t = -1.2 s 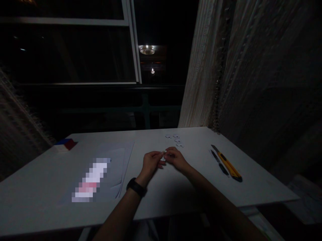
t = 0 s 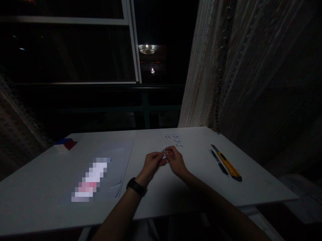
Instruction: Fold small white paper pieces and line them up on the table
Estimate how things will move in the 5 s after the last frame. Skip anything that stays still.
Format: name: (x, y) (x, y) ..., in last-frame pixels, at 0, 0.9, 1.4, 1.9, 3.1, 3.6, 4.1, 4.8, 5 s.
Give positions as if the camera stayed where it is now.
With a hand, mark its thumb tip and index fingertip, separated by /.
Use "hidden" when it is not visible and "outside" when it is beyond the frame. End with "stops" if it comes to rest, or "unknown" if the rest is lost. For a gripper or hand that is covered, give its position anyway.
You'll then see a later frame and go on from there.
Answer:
left hand: (165, 154)/(164, 156) (163, 152)/(162, 157) (163, 152)/(162, 158) (163, 151)/(161, 158) (166, 155)/(164, 155) (164, 155)/(161, 151) (162, 154)/(158, 149) stops
right hand: (167, 153)/(166, 152) (165, 154)/(163, 152) (165, 154)/(163, 152) (165, 154)/(163, 151) (166, 155)/(167, 148) (166, 155)/(166, 150) (165, 155)/(168, 152) (163, 159)/(164, 158) (170, 151)/(167, 147)

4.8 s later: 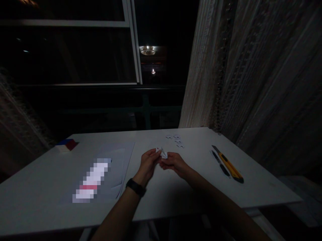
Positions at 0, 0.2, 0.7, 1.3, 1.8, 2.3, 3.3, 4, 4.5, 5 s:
small white folded paper: (163, 153) (163, 155) (165, 161) stops
right hand: (164, 160)/(165, 158) (170, 151)/(168, 148) (168, 155)/(167, 157) (166, 154)/(165, 152) (166, 154)/(164, 151) (166, 154)/(165, 151) (168, 151)/(168, 151) (167, 153)/(168, 153) stops

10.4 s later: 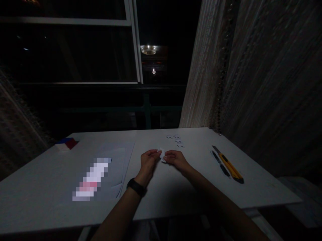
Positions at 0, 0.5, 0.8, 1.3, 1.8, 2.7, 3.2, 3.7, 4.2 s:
left hand: (163, 153)/(160, 152) (164, 153)/(161, 152) (165, 153)/(161, 152) (166, 155)/(163, 152) (165, 155)/(164, 154) (169, 159)/(163, 154) (170, 160)/(165, 157) (170, 162)/(166, 158) (170, 165)/(165, 154)
right hand: (163, 159)/(165, 156) (162, 162)/(165, 160) (162, 161)/(165, 160) (162, 161)/(166, 160) (162, 161)/(169, 162) (166, 159)/(168, 158) (168, 156)/(170, 157) (167, 154)/(169, 157) (165, 159)/(169, 161)

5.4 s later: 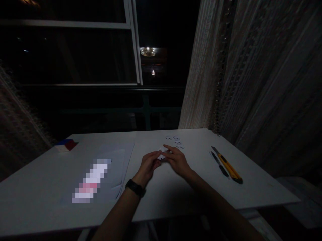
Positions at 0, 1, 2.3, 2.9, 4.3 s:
small white folded paper: (162, 155) (162, 156) (164, 159) (165, 160) (166, 161)
left hand: (160, 152)/(160, 153) (163, 154)/(163, 154) (165, 155)/(162, 154) (166, 156)/(164, 154) (168, 160)/(165, 161)
right hand: (166, 158)/(161, 154) (167, 158)/(163, 156) (167, 156)/(165, 156) (167, 158)/(166, 156) (167, 156)/(168, 158)

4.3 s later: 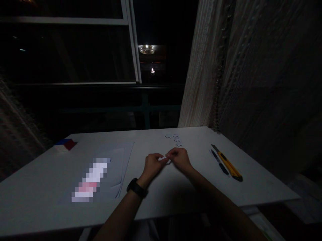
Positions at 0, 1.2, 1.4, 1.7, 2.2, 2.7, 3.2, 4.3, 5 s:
left hand: (168, 159)/(164, 159) (167, 158)/(163, 159) (168, 157)/(163, 159) (168, 157)/(165, 158) (169, 160)/(166, 156) (169, 160)/(167, 157) (170, 162)/(167, 162) (166, 155)/(163, 158) (165, 155)/(162, 153)
right hand: (167, 155)/(168, 156) (165, 154)/(168, 154) (165, 153)/(168, 154) (165, 156)/(167, 151) (167, 154)/(169, 149) (167, 159)/(168, 152) (167, 158)/(166, 153) (165, 157)/(166, 155) (162, 162)/(166, 161)

